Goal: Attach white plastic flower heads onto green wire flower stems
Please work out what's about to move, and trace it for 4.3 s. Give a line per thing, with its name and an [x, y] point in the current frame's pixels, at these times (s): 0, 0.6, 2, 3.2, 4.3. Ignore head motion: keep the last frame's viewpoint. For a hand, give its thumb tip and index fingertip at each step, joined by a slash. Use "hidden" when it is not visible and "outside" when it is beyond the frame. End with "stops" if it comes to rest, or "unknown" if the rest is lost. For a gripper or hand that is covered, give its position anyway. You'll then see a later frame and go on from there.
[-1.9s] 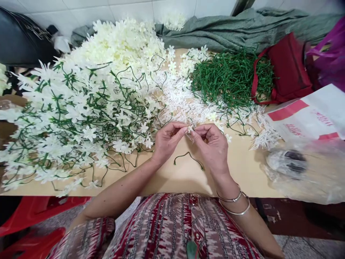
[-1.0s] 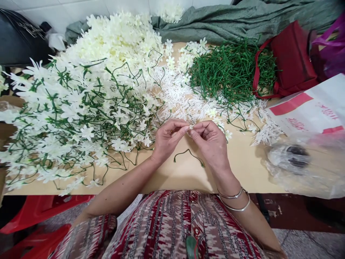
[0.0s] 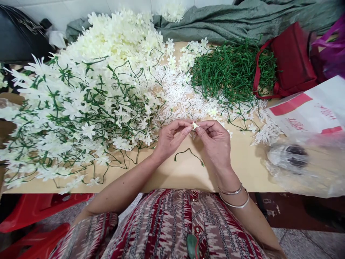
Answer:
green wire stem: [189, 149] [200, 160] [190, 134] stops
white plastic flower head: [195, 126] [222, 119] [199, 134] [201, 131] [200, 135]
left hand: [193, 130]/[192, 129] [206, 170]/[210, 164] [196, 133]/[195, 134] [196, 134]/[198, 130] [197, 134]/[198, 136]
right hand: [194, 126]/[196, 126] [221, 118]/[226, 121] [198, 133]/[199, 131] [200, 130]/[200, 128] [195, 135]/[201, 130]

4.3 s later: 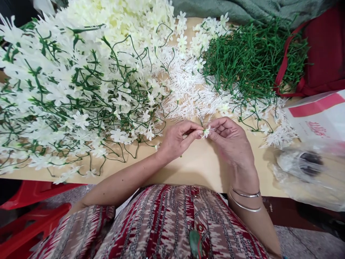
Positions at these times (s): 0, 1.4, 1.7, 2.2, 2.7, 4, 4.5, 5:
green wire stem: [198, 132] [199, 133] [198, 133] [198, 134] [191, 159] stops
white plastic flower head: [206, 132] [209, 132] [207, 134] [209, 135] [214, 168] stops
white plastic flower head: hidden hidden hidden hidden [198, 130] [202, 128] [193, 119] [200, 122]
left hand: [204, 132]/[204, 134] [206, 132]/[205, 133] [206, 134]/[203, 135] [206, 136]/[203, 138] [198, 131]/[200, 129] [202, 128]/[202, 127] [192, 120]/[190, 117] [196, 125]/[197, 122]
right hand: [202, 132]/[209, 127] [204, 132]/[209, 130] [204, 134]/[208, 134] [211, 132]/[215, 127] [231, 119]/[230, 120] [204, 128]/[208, 123] [219, 123]/[216, 121] [211, 125]/[206, 122]

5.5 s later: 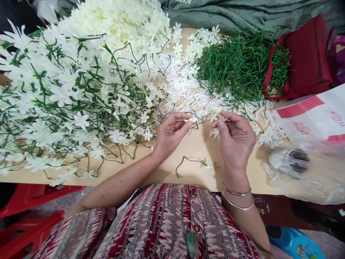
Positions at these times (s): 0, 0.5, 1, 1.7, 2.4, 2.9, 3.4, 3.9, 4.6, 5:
green wire stem: [187, 158] [187, 158] [187, 158] [187, 158] [187, 158] [187, 158] [187, 158] [190, 159] [176, 136] [190, 145]
white plastic flower head: [208, 166] [208, 166] [208, 166] [208, 166] [208, 166] [208, 166] [208, 166] [208, 166] [187, 156] [206, 164]
white plastic flower head: [192, 120] [194, 121] [196, 126] [196, 127] [203, 128] [206, 133] [213, 126] [224, 121] [229, 119] [206, 129]
left hand: [192, 124]/[190, 119] [195, 125]/[191, 121] [196, 127]/[195, 124] [198, 125]/[195, 126] [200, 132]/[199, 132] [203, 134]/[203, 132] [199, 130]/[204, 123] [181, 177]/[179, 179] [182, 117]/[182, 119] [197, 128]/[195, 130]
right hand: [218, 122]/[220, 115] [207, 126]/[216, 123] [199, 130]/[205, 129] [200, 128]/[204, 130] [197, 130]/[205, 119] [203, 132]/[205, 133] [210, 126]/[217, 131] [218, 123]/[228, 125] [226, 120]/[232, 119] [203, 130]/[206, 128]

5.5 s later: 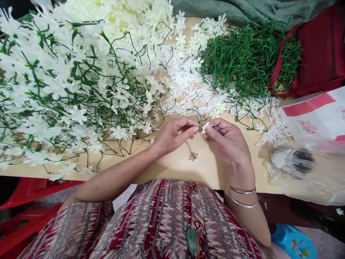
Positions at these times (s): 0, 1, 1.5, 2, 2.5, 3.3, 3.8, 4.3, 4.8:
green wire stem: [187, 143] [185, 146] [187, 145] [186, 143] [185, 145] [184, 142] [183, 146] [181, 162] [182, 151]
white plastic flower head: [195, 161] [193, 167] [195, 164] [190, 164] [189, 164] [188, 161] [186, 165] [181, 176] [181, 176]
white plastic flower head: [205, 129] [200, 130] [202, 128] [203, 128] [199, 128] [201, 126] [200, 132] [202, 154] [205, 154]
left hand: [200, 129]/[199, 131] [197, 130]/[196, 135] [198, 130]/[199, 133] [201, 131]/[198, 132] [198, 131]/[197, 134] [198, 128]/[196, 128] [197, 133]/[196, 135] [201, 151]/[202, 152] [194, 127]/[197, 124]
right hand: [203, 129]/[206, 127] [197, 132]/[201, 132] [198, 130]/[202, 129] [199, 130]/[204, 129] [196, 131]/[201, 131] [200, 130]/[203, 122] [198, 135]/[202, 134] [229, 116]/[232, 118] [213, 128]/[213, 131]

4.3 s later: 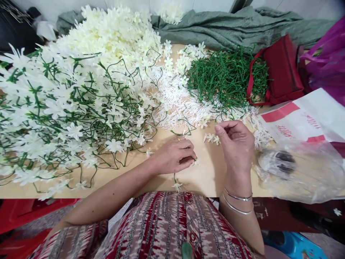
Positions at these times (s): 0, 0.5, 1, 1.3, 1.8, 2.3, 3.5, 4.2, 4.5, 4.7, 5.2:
green wire stem: [176, 171] [177, 160] [177, 160] [177, 160] [177, 160] [177, 160] [177, 160] [177, 160] [169, 163] [164, 165] hidden
white plastic flower head: hidden hidden [205, 122] [188, 133] [175, 125] [185, 128] [193, 132] [233, 119] [231, 118] stops
left hand: [194, 159]/[196, 160] [186, 137]/[188, 134] [187, 137]/[191, 135] [190, 138]/[189, 131] [175, 127]/[175, 123] [183, 129]/[182, 128] [189, 138]/[194, 133] [202, 171]/[206, 160] [193, 168]/[196, 170] [175, 151]/[180, 156] [193, 135]/[198, 133]
right hand: [216, 126]/[220, 128] [204, 137]/[205, 140] [206, 126]/[205, 128] [195, 133]/[192, 138] [201, 133]/[200, 136] [205, 130]/[205, 132] [192, 133]/[193, 134] [227, 118]/[235, 124] [224, 119]/[233, 122] [224, 119]/[232, 122] [222, 119]/[229, 121]

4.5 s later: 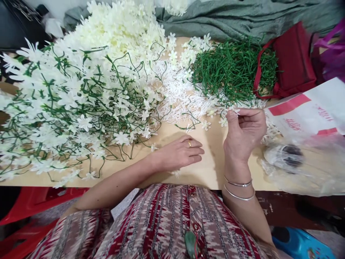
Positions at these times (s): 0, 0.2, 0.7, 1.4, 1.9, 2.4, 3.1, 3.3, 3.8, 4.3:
white plastic flower head: [235, 110] [235, 111] [234, 112] [224, 113] [214, 119] [221, 116] [218, 118] [215, 120] [208, 124] [202, 123]
green wire stem: [189, 116] [189, 116] [193, 114] [200, 111] [197, 124] [194, 124] [196, 129] [195, 128] [194, 133] [193, 135]
left hand: [196, 160]/[199, 162] [178, 144]/[183, 149] [196, 127]/[201, 126] [199, 114]/[198, 114] [198, 122]/[199, 121] [191, 120]/[198, 120] [202, 123]/[201, 124] [202, 121]/[202, 122] [202, 123]/[201, 126] [201, 123]/[199, 128]
right hand: [227, 111]/[237, 113] [227, 111]/[236, 114] [226, 111]/[233, 113] [220, 113]/[225, 115] [207, 121]/[215, 121] [216, 118]/[226, 119] [214, 121]/[221, 117] [212, 123]/[215, 120] [206, 125]/[208, 124] [201, 125]/[204, 124]

